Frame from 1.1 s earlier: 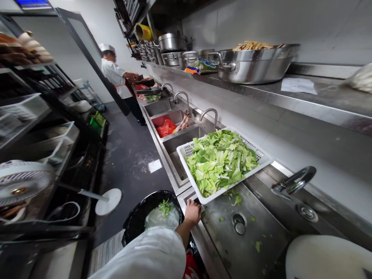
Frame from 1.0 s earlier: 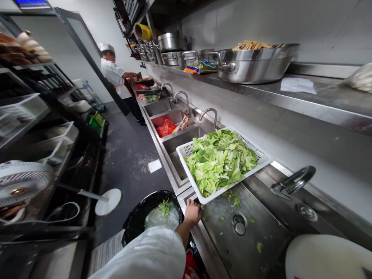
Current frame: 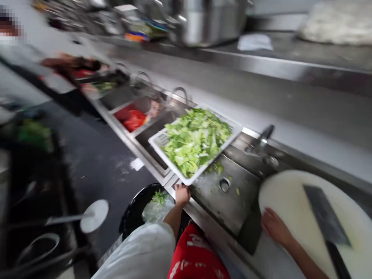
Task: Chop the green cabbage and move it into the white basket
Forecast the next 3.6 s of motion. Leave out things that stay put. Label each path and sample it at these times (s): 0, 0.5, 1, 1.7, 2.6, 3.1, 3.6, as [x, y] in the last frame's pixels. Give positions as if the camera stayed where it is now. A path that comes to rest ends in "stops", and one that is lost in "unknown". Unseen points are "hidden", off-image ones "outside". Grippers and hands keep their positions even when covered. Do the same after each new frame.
round metal sink stopper: [224, 186] [224, 186] [224, 186] [224, 186] hidden hidden [235, 198]

